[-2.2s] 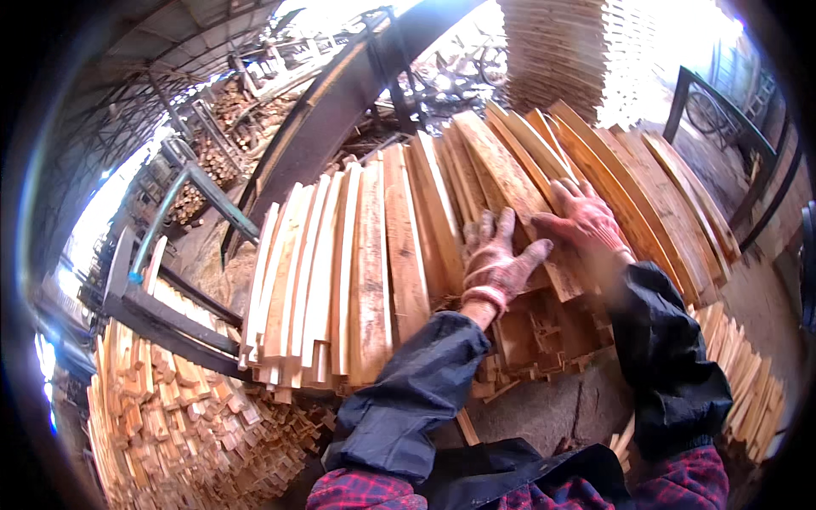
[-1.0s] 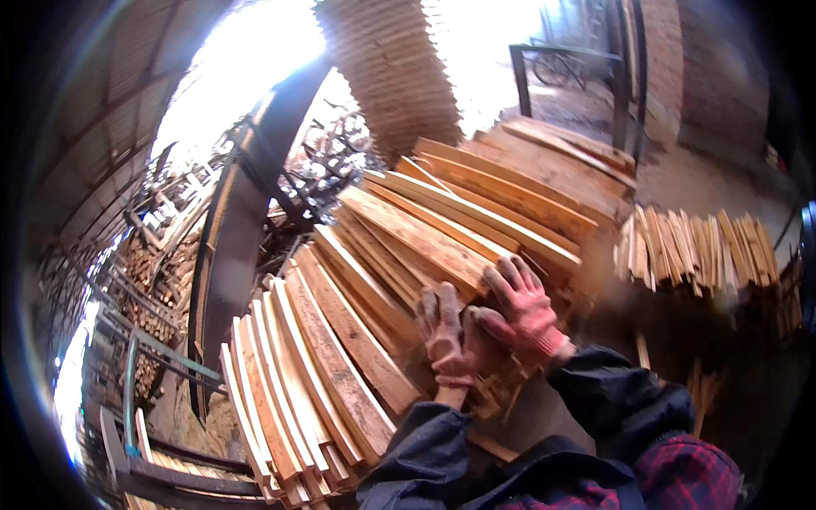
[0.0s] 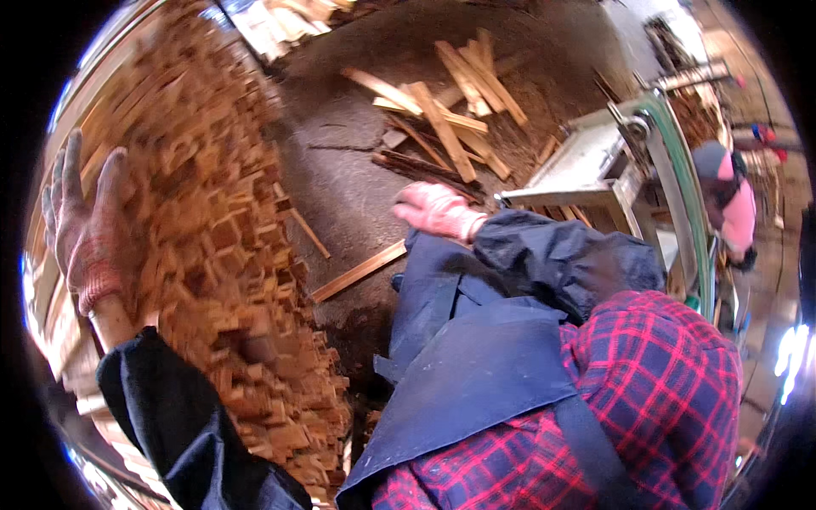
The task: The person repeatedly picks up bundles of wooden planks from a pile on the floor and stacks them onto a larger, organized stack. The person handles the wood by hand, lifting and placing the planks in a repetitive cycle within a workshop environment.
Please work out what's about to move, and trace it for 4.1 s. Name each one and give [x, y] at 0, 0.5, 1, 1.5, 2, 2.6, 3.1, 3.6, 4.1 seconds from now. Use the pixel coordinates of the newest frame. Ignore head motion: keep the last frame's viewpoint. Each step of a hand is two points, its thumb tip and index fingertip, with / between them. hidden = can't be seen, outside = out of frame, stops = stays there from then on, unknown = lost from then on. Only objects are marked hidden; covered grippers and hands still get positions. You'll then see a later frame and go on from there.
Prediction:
bundle of pale wooden planks: [433, 121] [433, 121] [433, 121] [433, 121] [428, 107] [429, 103] [420, 121] [415, 128] [449, 108]
left hand: [113, 167]/[76, 149] [79, 217]/[75, 217] [187, 93]/[179, 90] [395, 123]/[395, 131] [425, 158]/[424, 167] [423, 112]/[423, 119] [439, 140]/[437, 146] [436, 135]/[441, 144] [438, 96]/[449, 109]
right hand: [399, 215]/[404, 204] [449, 149]/[453, 153] [456, 111]/[462, 122] [457, 141]/[463, 150] [439, 133]/[456, 123] [445, 116]/[456, 111] [450, 115]/[461, 122] [443, 125]/[445, 134] [463, 89]/[455, 106]

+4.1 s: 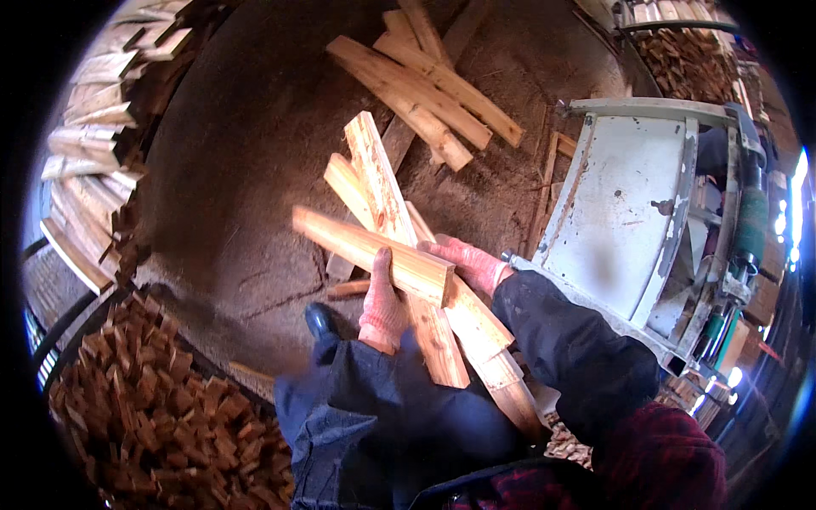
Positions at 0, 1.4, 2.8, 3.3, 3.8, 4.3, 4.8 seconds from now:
bundle of pale wooden planks: [408, 261] [270, 150] [377, 99] [377, 97] [360, 103] [355, 105] [355, 110]
left hand: [379, 253]/[406, 248] [314, 191]/[323, 188] [393, 132]/[370, 143] [374, 130]/[369, 142] [346, 126]/[364, 132] [353, 127]/[357, 134] [342, 146]/[361, 145]
right hand: [430, 243]/[417, 250] [294, 151]/[313, 149] [431, 78]/[443, 91] [449, 90]/[453, 100] [399, 123]/[420, 122] [391, 125]/[406, 114] [380, 115]/[385, 101]

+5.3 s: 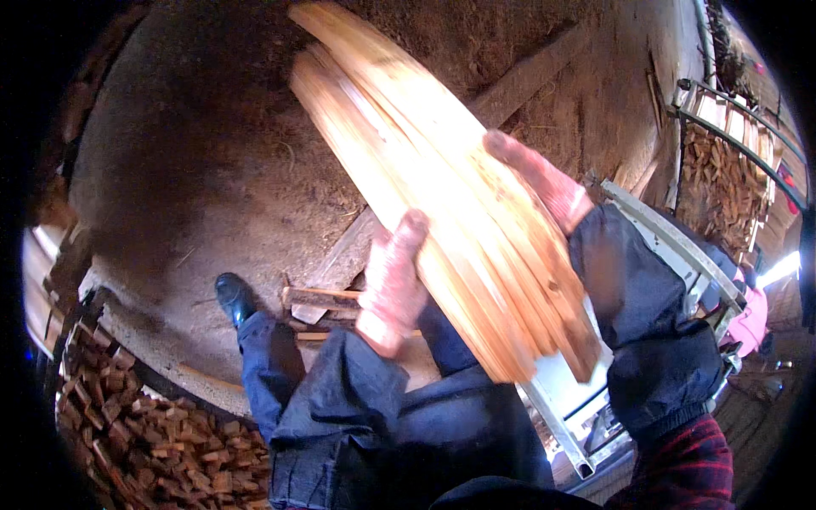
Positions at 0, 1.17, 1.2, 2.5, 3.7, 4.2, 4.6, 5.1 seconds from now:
single flat wooden plank: [503, 24] [503, 24] [503, 24] [406, 127] hidden hidden hidden hidden

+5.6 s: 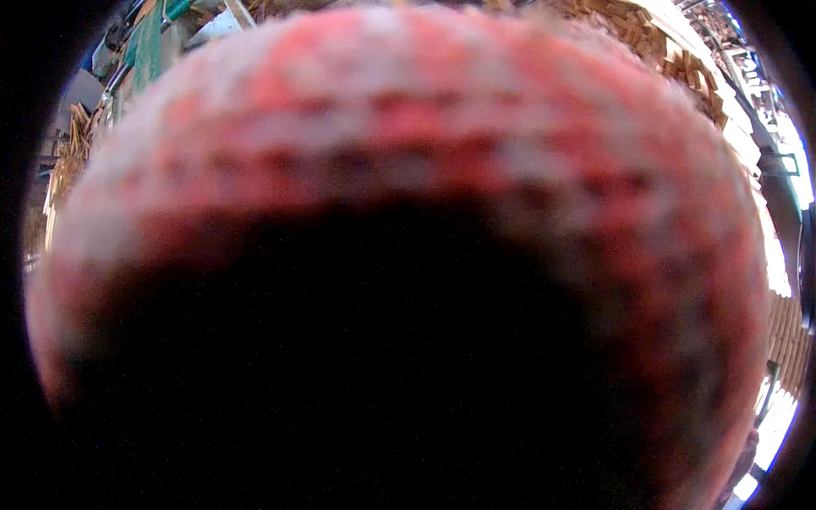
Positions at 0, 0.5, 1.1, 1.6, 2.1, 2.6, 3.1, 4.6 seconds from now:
thin dark wooden strip: hidden hidden hidden hidden [308, 103] [308, 103] [301, 108] [316, 86]
left hand: [312, 345]/[316, 337] [289, 227]/[291, 220] [240, 104]/[245, 101] [434, 91]/[435, 97] [447, 102]/[438, 109] [352, 71]/[357, 81] [325, 119]/[312, 127] [341, 86]/[333, 91]
right hand: [362, 409]/[296, 344] [409, 129]/[365, 93] outside outside/[524, 4] outside [400, 1]/[401, 7] [394, 43]/[395, 45] [400, 56]/[405, 52]

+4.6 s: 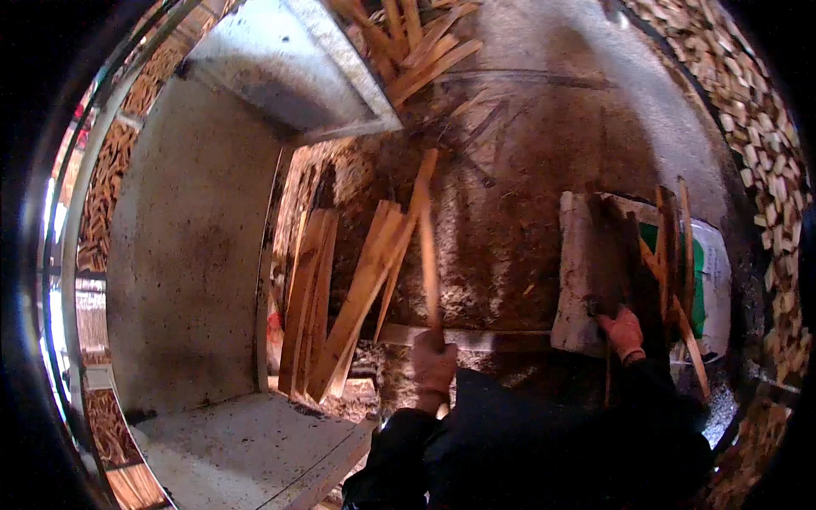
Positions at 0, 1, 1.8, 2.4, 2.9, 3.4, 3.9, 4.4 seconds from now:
bundle of reddish-brown wooden planks: [338, 300] [344, 289] [326, 320] [335, 306] [399, 293] [415, 292] [449, 273] [516, 269]
thin dark wooden strip: [431, 274] [616, 288] hidden hidden hidden hidden hidden hidden
narrow orange wooden slat: [408, 236] [408, 236] [621, 290] [618, 306] stops
thin pointed wooden strip: hidden hidden hidden hidden [352, 202] [352, 202] [352, 202] [374, 240]
left hand: [457, 344]/[438, 335] [378, 287]/[349, 282] [585, 339]/[575, 305] [301, 299]/[291, 310] [427, 318]/[403, 306] [388, 294]/[366, 292] [472, 309]/[450, 294] [407, 295]/[384, 284]
right hand: [604, 319]/[617, 310] [612, 318]/[635, 289] [603, 297]/[597, 288] [638, 290]/[642, 282] [640, 290]/[648, 279] [633, 287]/[643, 268] [507, 324]/[504, 311] [505, 347]/[526, 312]

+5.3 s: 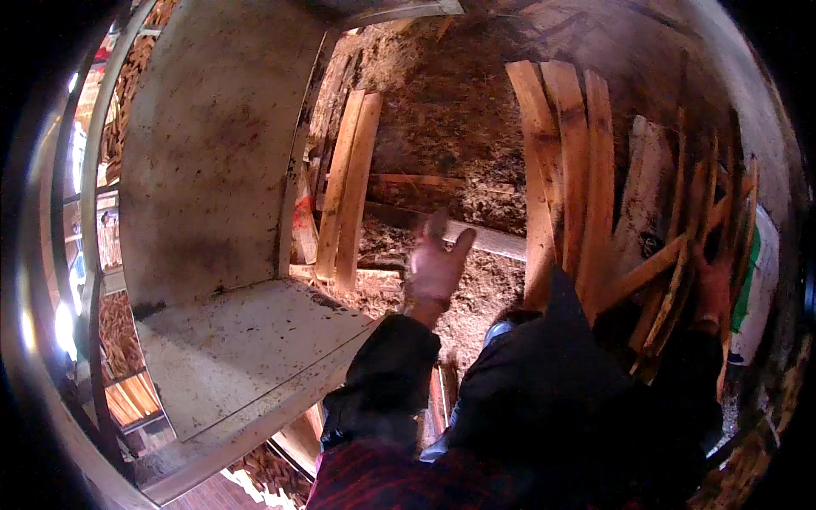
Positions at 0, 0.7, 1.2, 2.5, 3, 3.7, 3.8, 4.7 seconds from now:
bundle of reddish-brown wooden planks: [564, 185] [564, 185] [564, 185] [548, 178] [597, 160] hidden hidden hidden
thin pointed wooden strip: [676, 274] [705, 228] [705, 228] [705, 228] hidden hidden hidden hidden
left hand: [478, 233]/[449, 211] [382, 230]/[370, 230] [470, 265]/[440, 261] [519, 182]/[540, 187] [562, 180]/[585, 184] unknown
right hand: [709, 243]/[731, 229] [700, 250]/[731, 242] [668, 231]/[706, 215] [567, 212]/[574, 193] [610, 215]/[629, 180] unknown

